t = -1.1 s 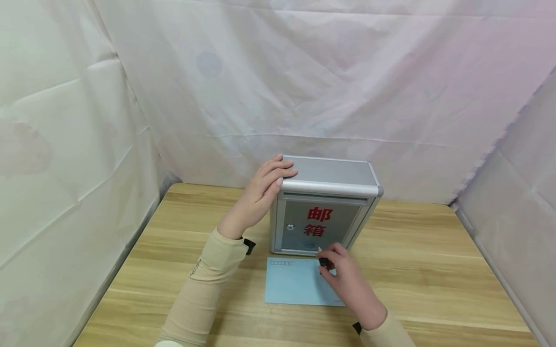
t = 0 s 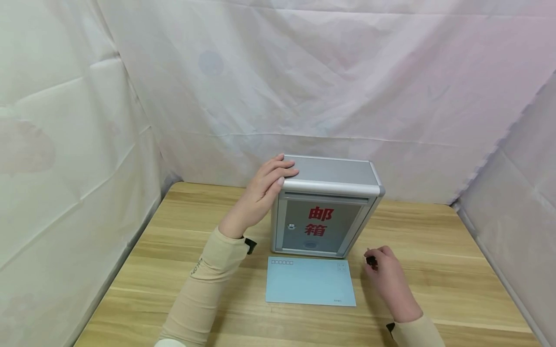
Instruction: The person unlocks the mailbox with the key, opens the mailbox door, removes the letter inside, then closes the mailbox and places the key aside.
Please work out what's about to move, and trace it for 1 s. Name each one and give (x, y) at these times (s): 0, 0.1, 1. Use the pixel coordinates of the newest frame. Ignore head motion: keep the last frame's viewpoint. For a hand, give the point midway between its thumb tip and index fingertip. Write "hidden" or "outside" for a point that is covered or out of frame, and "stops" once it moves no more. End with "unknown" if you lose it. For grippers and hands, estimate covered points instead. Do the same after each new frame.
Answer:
keys with black plastic heads: (371, 260) (373, 263) (374, 279)
right hand: (368, 263) (369, 265) (370, 283)

